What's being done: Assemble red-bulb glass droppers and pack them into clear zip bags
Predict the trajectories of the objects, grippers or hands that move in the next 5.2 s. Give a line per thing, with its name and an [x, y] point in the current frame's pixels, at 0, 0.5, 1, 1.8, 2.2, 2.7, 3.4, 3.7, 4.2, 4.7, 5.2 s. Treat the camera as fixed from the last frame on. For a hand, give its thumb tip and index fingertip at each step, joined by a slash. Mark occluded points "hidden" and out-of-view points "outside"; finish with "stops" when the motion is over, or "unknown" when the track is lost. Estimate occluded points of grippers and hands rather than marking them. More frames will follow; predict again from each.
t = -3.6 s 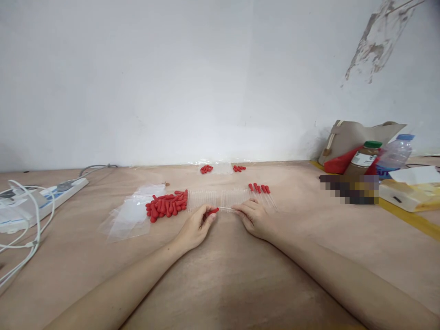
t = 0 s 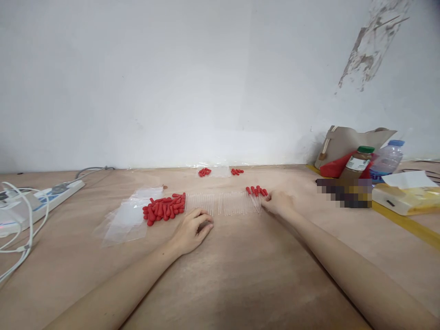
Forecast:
red rubber bulb: hidden hidden hidden hidden [174, 201] [215, 220] [210, 215] [210, 217] [214, 226] [214, 231] [222, 208]
clear glass dropper tube: hidden hidden [278, 200] [225, 224] [225, 225] [229, 214] [225, 217] [225, 219] [227, 225] [227, 228] [235, 212]
left hand: [210, 224]/[213, 224] [210, 225]/[214, 225] [210, 223]/[210, 226] [181, 204]/[177, 201] [182, 200]/[178, 203] [214, 223]/[215, 221] [211, 218]/[213, 219] [213, 220]/[215, 219] [217, 230]/[219, 229] [219, 234]/[220, 234] [214, 223]/[216, 208]
right hand: [266, 202]/[267, 206] [266, 199]/[270, 203] [284, 202]/[286, 200] [237, 222]/[239, 224] [231, 228]/[233, 224] [234, 216]/[236, 220] [233, 219]/[232, 222] [232, 220]/[230, 223] [234, 224]/[234, 229] [232, 227]/[234, 235] [236, 217]/[238, 221]

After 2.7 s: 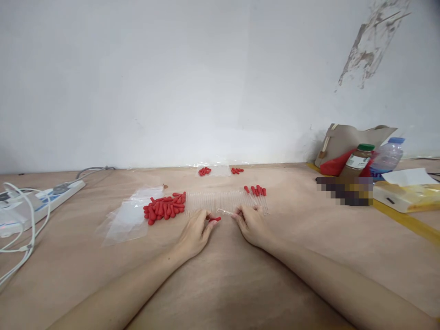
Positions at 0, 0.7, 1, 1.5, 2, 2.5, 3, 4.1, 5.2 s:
red rubber bulb: [215, 219] [210, 214] [210, 216] [214, 225] [215, 230] [222, 207] [262, 190] hidden hidden
clear glass dropper tube: [229, 213] [225, 215] [225, 218] [227, 223] [228, 227] [235, 211] [268, 200] hidden hidden
left hand: [215, 222]/[216, 220] [212, 217]/[214, 218] [213, 219]/[215, 218] [217, 228]/[220, 228] [219, 232]/[220, 232] [214, 222]/[217, 207] [214, 225]/[218, 220] [215, 225]/[218, 226] [187, 200]/[185, 201]
right hand: [234, 214]/[236, 218] [233, 217]/[232, 220] [233, 219]/[230, 222] [234, 222]/[234, 227] [232, 226]/[235, 233] [236, 216]/[239, 219] [262, 195]/[265, 203] [257, 198]/[257, 203] [242, 207]/[244, 211]

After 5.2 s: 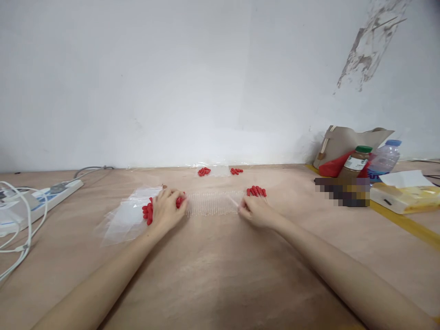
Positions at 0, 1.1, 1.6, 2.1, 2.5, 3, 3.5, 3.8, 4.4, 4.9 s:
red rubber bulb: hidden hidden hidden [207, 213] [208, 215] [209, 218] [211, 223] [213, 226] [213, 229] [237, 189]
clear glass dropper tube: [235, 204] [224, 224] [240, 200] [262, 194] [263, 192] [224, 216] [224, 222] [225, 223] [225, 227] [245, 199]
left hand: [187, 200]/[185, 201] [189, 191]/[181, 188] [187, 188]/[183, 191] [205, 217]/[206, 217] [207, 219]/[213, 213] [211, 222]/[213, 220] [213, 225]/[217, 225] [215, 228]/[219, 227] [216, 231]/[220, 229] [208, 226]/[211, 216]
right hand: [242, 208]/[244, 211] [228, 223]/[232, 224] [248, 199]/[250, 203] [260, 195]/[264, 199] [264, 190]/[266, 194] [232, 217]/[230, 220] [232, 221]/[231, 226] [232, 222]/[233, 227] [229, 225]/[234, 232] [249, 200]/[250, 207]

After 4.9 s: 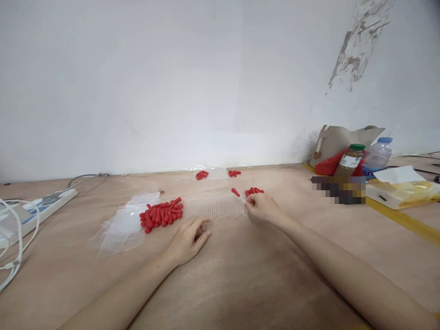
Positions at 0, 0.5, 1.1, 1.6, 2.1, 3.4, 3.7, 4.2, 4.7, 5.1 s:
red rubber bulb: [235, 192] [253, 192] hidden hidden hidden hidden hidden hidden hidden hidden
clear glass dropper tube: [244, 202] [259, 200] hidden hidden hidden hidden hidden hidden hidden hidden
red rubber bulb: hidden hidden hidden hidden hidden [211, 224] [213, 226] [216, 232] stops
clear glass dropper tube: hidden hidden hidden hidden [229, 213] [226, 221] [226, 225] [227, 228] stops
left hand: [208, 232]/[211, 221] [209, 232]/[212, 230] [209, 233]/[210, 234] [205, 225]/[203, 229] [180, 199]/[176, 199] [216, 228]/[217, 224] [215, 227]/[220, 226] [218, 235]/[221, 234] [218, 236]/[220, 234] [218, 234]/[220, 230]
right hand: [248, 203]/[249, 210] [253, 197]/[258, 205] [250, 203]/[251, 207] [248, 200]/[250, 202] [240, 217]/[232, 211] [234, 224]/[234, 227] [234, 223]/[231, 226] [237, 226]/[231, 228] [233, 230]/[232, 233] [229, 230]/[231, 233]

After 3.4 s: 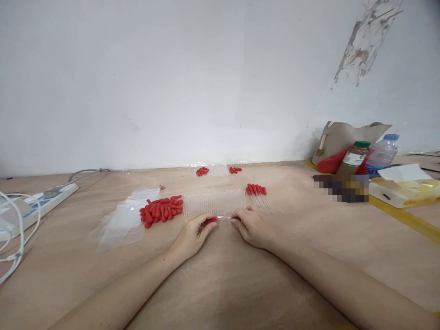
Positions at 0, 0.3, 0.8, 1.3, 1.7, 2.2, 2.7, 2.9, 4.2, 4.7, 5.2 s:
red rubber bulb: [211, 220] [213, 221] [215, 228] [215, 229] [214, 226] [214, 218] [249, 190] [250, 190] hidden hidden hidden
clear glass dropper tube: [226, 217] [226, 220] [226, 224] [226, 227] [225, 225] [228, 218] [255, 199] [255, 199] hidden hidden hidden
red rubber bulb: hidden hidden hidden hidden hidden hidden hidden hidden hidden [148, 199] [207, 218]
clear glass dropper tube: hidden hidden hidden hidden hidden hidden hidden hidden [231, 225] [231, 223] [227, 215]
left hand: [216, 224]/[217, 220] [215, 223]/[220, 222] [217, 230]/[221, 230] [217, 231]/[220, 229] [217, 229]/[220, 226] [211, 227]/[212, 213] [207, 228]/[200, 234] [208, 228]/[200, 234] [156, 191]/[149, 194] [149, 190]/[145, 198] [208, 221]/[209, 213]
right hand: [234, 220]/[233, 223] [234, 219]/[231, 222] [237, 222]/[231, 224] [233, 226]/[232, 229] [229, 226]/[231, 229] [237, 220]/[233, 222] [251, 195]/[254, 205] [250, 196]/[253, 205] [238, 226]/[241, 225] [233, 223]/[237, 224] [233, 216]/[228, 215]

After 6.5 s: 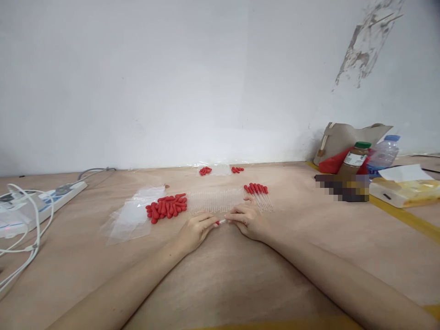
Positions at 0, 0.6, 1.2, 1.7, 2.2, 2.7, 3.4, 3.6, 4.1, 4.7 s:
red rubber bulb: [216, 224] [216, 223] [225, 197] [252, 189] [252, 189] hidden hidden hidden hidden hidden
clear glass dropper tube: [225, 221] [225, 222] [236, 206] hidden hidden hidden hidden hidden hidden hidden
red rubber bulb: hidden hidden hidden hidden hidden hidden hidden hidden [179, 195] [209, 210]
clear glass dropper tube: hidden hidden hidden hidden hidden [241, 199] [241, 191] [236, 197] [230, 213] [232, 214]
left hand: [217, 224]/[222, 223] [219, 226]/[222, 223] [211, 221]/[216, 208] [220, 245]/[230, 227] unknown
right hand: [234, 217]/[225, 219] [229, 221]/[225, 223] [239, 207]/[241, 212] [254, 193]/[257, 200] [250, 193]/[256, 200] [245, 196]/[247, 195] [244, 192]/[246, 197] [239, 201]/[240, 202] [241, 216]/[231, 212] [240, 214]/[236, 214]

